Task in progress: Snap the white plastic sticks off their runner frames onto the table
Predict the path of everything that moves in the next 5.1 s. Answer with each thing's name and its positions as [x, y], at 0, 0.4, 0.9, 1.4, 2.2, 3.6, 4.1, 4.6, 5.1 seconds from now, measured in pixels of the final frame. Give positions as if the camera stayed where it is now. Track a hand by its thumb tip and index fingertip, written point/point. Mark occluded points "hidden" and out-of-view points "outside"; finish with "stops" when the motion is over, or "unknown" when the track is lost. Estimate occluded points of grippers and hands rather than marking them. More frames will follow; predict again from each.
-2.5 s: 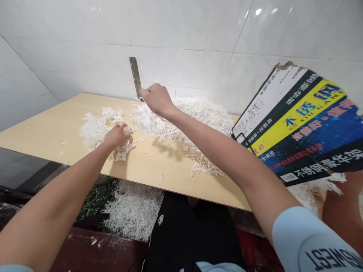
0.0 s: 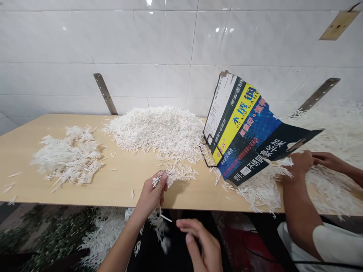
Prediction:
white plastic runner frame with sticks: [160, 212] [167, 214] [168, 210] [170, 210] [170, 211] [179, 201] [182, 206] [173, 207] [176, 204]
left hand: [167, 174]/[166, 185] [173, 178]/[169, 186] [172, 181]/[169, 190] [175, 185]/[175, 191] [172, 183]/[173, 190] [165, 175]/[170, 173] [188, 189]/[183, 170] [176, 176]/[176, 183] [178, 179]/[176, 187]
right hand: [185, 231]/[179, 222] [171, 175]/[171, 178] [189, 160]/[187, 160] [184, 168]/[183, 173] [191, 162]/[187, 164] [195, 161]/[189, 164] [183, 169]/[177, 170] [176, 174]/[176, 174] [180, 170]/[177, 165]

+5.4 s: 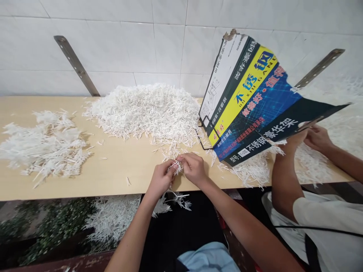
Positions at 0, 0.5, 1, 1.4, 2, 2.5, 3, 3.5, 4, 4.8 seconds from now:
white plastic runner frame with sticks: [172, 190] [170, 192] [171, 192] [173, 191] [171, 194] [173, 194] [173, 194] [159, 196] [152, 194] [148, 199]
small heap of loose white sticks: [173, 155] [173, 155] [173, 155] [173, 155] [173, 155] [173, 155] [173, 155] [173, 155] [160, 137] hidden
left hand: [177, 167]/[176, 174] [172, 162]/[169, 162] [177, 164]/[175, 173] [180, 165]/[177, 174] [176, 163]/[174, 170] [175, 164]/[173, 173] [180, 167]/[178, 175] [154, 170]/[155, 178] [148, 168]/[152, 174] [149, 172]/[152, 180]
right hand: [183, 154]/[179, 159] [168, 170]/[168, 156] [177, 161]/[175, 166] [182, 158]/[180, 165] [180, 155]/[175, 152] [179, 159]/[181, 165] [187, 158]/[185, 165] [176, 171]/[189, 148] [149, 149]/[159, 126] [116, 126]/[114, 123]

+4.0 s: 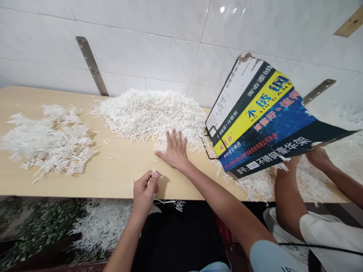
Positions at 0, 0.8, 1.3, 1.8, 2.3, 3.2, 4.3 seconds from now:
white plastic runner frame with sticks: [160, 200] [157, 205] [172, 231] [170, 192] [174, 186] [168, 192] [169, 190]
left hand: [157, 173]/[160, 180] [159, 177]/[161, 185] [199, 231]/[200, 244] [165, 142]/[162, 146] [164, 138]/[167, 142] [170, 158]/[168, 157] [173, 158]/[165, 157]
right hand: [156, 153]/[168, 131] [128, 128]/[126, 124] [130, 174]/[127, 178] [170, 151]/[166, 161] [170, 155]/[170, 156] [170, 163]/[170, 158] [172, 166]/[171, 165]

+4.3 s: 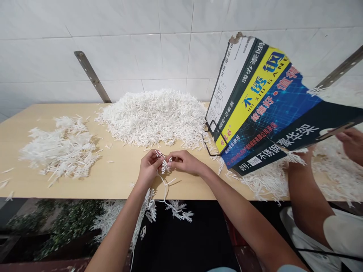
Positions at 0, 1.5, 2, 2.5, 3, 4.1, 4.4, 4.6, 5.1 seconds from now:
left hand: [166, 157]/[160, 156] [167, 164]/[172, 164] [167, 164]/[171, 166] [167, 160]/[170, 160] [167, 167]/[173, 169] [172, 161]/[173, 166] [167, 166]/[169, 170] [169, 161]/[165, 169] [173, 158]/[170, 167]
right hand: [166, 166]/[167, 165] [172, 154]/[173, 159] [177, 149]/[180, 155] [178, 144]/[173, 146] [186, 138]/[183, 148] [181, 148]/[179, 152] [191, 139]/[186, 145] [182, 144]/[177, 139] [172, 156]/[171, 158]

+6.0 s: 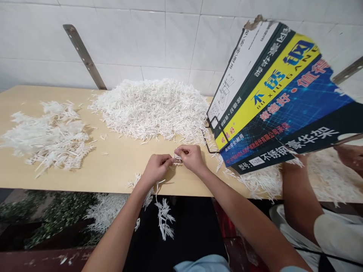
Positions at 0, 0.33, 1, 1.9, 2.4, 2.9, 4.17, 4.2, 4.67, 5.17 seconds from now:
left hand: [174, 160]/[169, 169] [173, 158]/[169, 168] [173, 153]/[170, 165] [172, 154]/[173, 156] [167, 150]/[169, 160] [175, 154]/[174, 156] [173, 152]/[168, 163] [173, 152]/[169, 163] unknown
right hand: [176, 147]/[177, 152] [178, 139]/[178, 145] [173, 147]/[171, 150] [174, 149]/[171, 151] [172, 152]/[172, 153] [171, 151]/[172, 153] [173, 146]/[175, 147] [168, 148]/[169, 148] [155, 148]/[148, 147] [172, 151]/[171, 150]

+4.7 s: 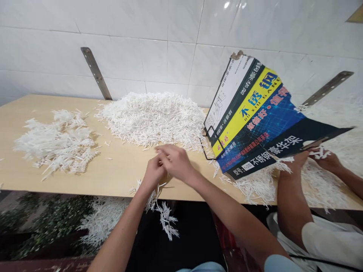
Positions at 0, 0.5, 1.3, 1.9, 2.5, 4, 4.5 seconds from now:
white plastic runner frame with sticks: [158, 196] [157, 197] [157, 196] [146, 199] [156, 215] [164, 228] [166, 187]
right hand: [158, 153]/[151, 152] [173, 157]/[172, 156] [176, 155]/[174, 159] [178, 167]/[172, 171] [153, 213]/[153, 217] [166, 213]/[164, 192] [175, 168]/[174, 167]

